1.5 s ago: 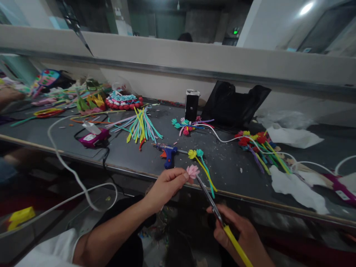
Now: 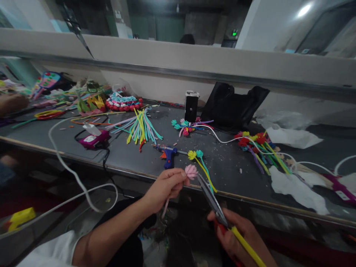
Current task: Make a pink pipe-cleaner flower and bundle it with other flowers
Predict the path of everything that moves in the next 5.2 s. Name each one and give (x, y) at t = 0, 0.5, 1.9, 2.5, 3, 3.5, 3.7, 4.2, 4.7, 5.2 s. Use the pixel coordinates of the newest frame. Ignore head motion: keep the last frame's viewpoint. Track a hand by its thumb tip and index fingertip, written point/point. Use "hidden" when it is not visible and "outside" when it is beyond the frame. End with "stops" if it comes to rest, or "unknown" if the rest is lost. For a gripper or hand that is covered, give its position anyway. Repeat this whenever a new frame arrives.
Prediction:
scissors with yellow and red handles: (226, 224) (224, 225) (224, 226) (223, 223) (219, 224) (218, 224) (219, 224) (219, 224) (223, 226) (222, 224)
right hand: (226, 234)/(211, 224) (223, 235)/(209, 225) (231, 229)/(208, 233) (229, 227)/(207, 228) (210, 236)/(205, 213) (209, 236)/(207, 213) (209, 234)/(208, 212) (209, 230)/(207, 213) (221, 230)/(207, 226) (223, 226)/(207, 226)

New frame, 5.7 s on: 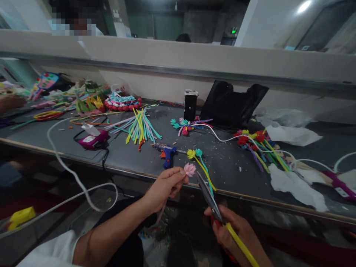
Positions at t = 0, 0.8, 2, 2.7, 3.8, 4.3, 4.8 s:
pink pipe-cleaner flower: (190, 171) (191, 171) (185, 167) (159, 179) (198, 151) (188, 149) (200, 157)
teal pipe-cleaner flower: (199, 153) (199, 153) (199, 153) (199, 153) (206, 150) (195, 149) (210, 159)
yellow pipe-cleaner flower: (191, 154) (191, 154) (191, 154) (191, 154) (215, 150) (203, 153) (217, 167)
scissors with yellow and red handles: (221, 221) (214, 222) (227, 209) (238, 180) (245, 184) stops
left hand: (186, 172)/(186, 182) (188, 174)/(188, 184) (182, 172)/(182, 180) (155, 187)/(156, 196) (209, 160)/(208, 159) (200, 158)/(197, 161) (209, 168)/(206, 176)
right hand: (218, 229)/(206, 217) (204, 225)/(207, 207) (217, 215)/(212, 204) (232, 184)/(237, 178) (212, 171)/(211, 177) (195, 182)/(196, 194) (211, 179)/(206, 178)

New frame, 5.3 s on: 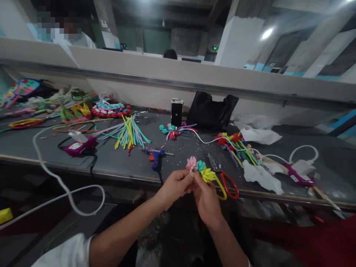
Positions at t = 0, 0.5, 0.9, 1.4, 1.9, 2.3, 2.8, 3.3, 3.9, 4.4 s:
pink pipe-cleaner flower: (191, 163) (201, 161) (219, 157) (188, 164) (185, 159) (189, 160) (185, 160) (183, 159) (184, 169) (186, 171)
teal pipe-cleaner flower: (200, 166) (211, 164) (228, 162) (198, 168) (203, 170) (203, 173) (198, 177) (193, 174) (191, 179) (192, 182)
yellow pipe-cleaner flower: (208, 175) (216, 173) (232, 175) (201, 179) (209, 182) (208, 188) (203, 194) (205, 194) (196, 192) (195, 195)
left hand: (199, 172)/(192, 186) (200, 184)/(196, 192) (178, 188)/(179, 192) (191, 180)/(189, 181) (183, 173)/(186, 179) (187, 179)/(193, 178) (186, 181)/(189, 183) (185, 178)/(183, 186) (186, 181)/(185, 185) (187, 182)/(186, 186)
right hand: (197, 172)/(192, 168) (200, 168)/(196, 168) (217, 164)/(213, 164) (187, 174)/(186, 175) (192, 174)/(189, 171) (187, 179)/(188, 180) (188, 187)/(184, 186) (198, 191)/(204, 166) (198, 184)/(199, 172) (199, 185)/(200, 186)

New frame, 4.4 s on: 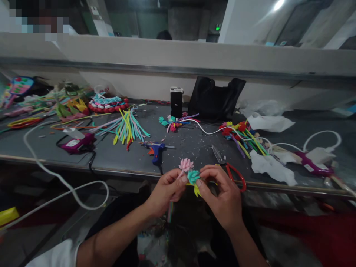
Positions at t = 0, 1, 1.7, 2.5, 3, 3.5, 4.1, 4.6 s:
pink pipe-cleaner flower: (186, 165) (187, 166) (187, 167) (187, 167) (188, 166) (189, 166) (194, 172) (195, 175)
teal pipe-cleaner flower: (193, 177) (192, 178) (193, 177) (195, 174) (214, 167) (193, 176) (186, 179) (182, 178)
yellow pipe-cleaner flower: (197, 190) (200, 196) (200, 196) (205, 182) (223, 178) (205, 184) (199, 183) (200, 184)
left hand: (187, 177)/(186, 182) (187, 180)/(184, 187) (188, 179)/(184, 187) (191, 181)/(192, 186) (187, 178)/(185, 188) (189, 177)/(193, 188) (190, 187)/(191, 204) (189, 189)/(191, 205)
right hand: (201, 180)/(202, 181) (202, 180)/(202, 183) (199, 176)/(198, 177) (192, 178)/(191, 176) (211, 170)/(210, 171) (190, 180)/(190, 175) (191, 185)/(194, 161) (191, 183)/(193, 161)

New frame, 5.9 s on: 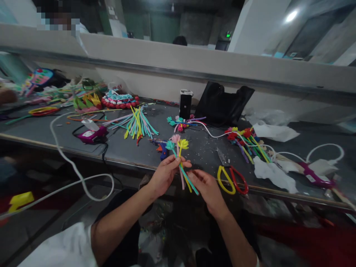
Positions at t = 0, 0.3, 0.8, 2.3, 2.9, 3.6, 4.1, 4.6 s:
pink pipe-cleaner flower: (176, 139) (182, 144) (182, 144) (212, 163) (212, 167) (216, 171) (215, 182) hidden
teal pipe-cleaner flower: (170, 145) (176, 149) (174, 149) (198, 165) (199, 169) (199, 168) (200, 172) (197, 182)
yellow pipe-cleaner flower: (183, 145) (188, 150) (189, 154) (205, 182) (204, 186) (204, 187) (197, 183) (194, 187)
left hand: (181, 159)/(184, 160) (185, 163)/(187, 164) (182, 161)/(184, 162) (196, 177)/(199, 185) (199, 179)/(197, 188) (198, 178)/(197, 187) (191, 180)/(187, 189) (185, 187)/(188, 192)
right hand: (189, 173)/(187, 176) (178, 183)/(179, 187) (174, 188)/(175, 190) (202, 171)/(203, 161) (198, 175)/(199, 170) (209, 169)/(211, 163) (202, 176)/(203, 165) (202, 176)/(199, 178)

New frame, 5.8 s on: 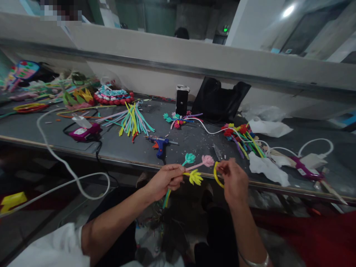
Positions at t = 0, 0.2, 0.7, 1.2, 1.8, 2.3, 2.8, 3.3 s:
pink pipe-cleaner flower: (207, 161) (202, 151) (171, 156) (220, 215) outside (218, 219) (209, 191) (192, 168)
teal pipe-cleaner flower: (190, 159) (188, 156) (165, 167) (191, 225) outside (200, 238) (190, 205) (178, 182)
yellow pipe-cleaner flower: (195, 177) (195, 174) (178, 180) (211, 256) outside (219, 258) (204, 219) (189, 192)
left hand: (186, 169)/(184, 175) (185, 169)/(181, 173) (166, 184)/(171, 188) outside unknown
right hand: (229, 160)/(224, 166) (197, 175)/(197, 160) (211, 208)/(204, 218) outside/(189, 251) outside outside/(194, 251) (189, 227)/(183, 217) (178, 198)/(173, 197)

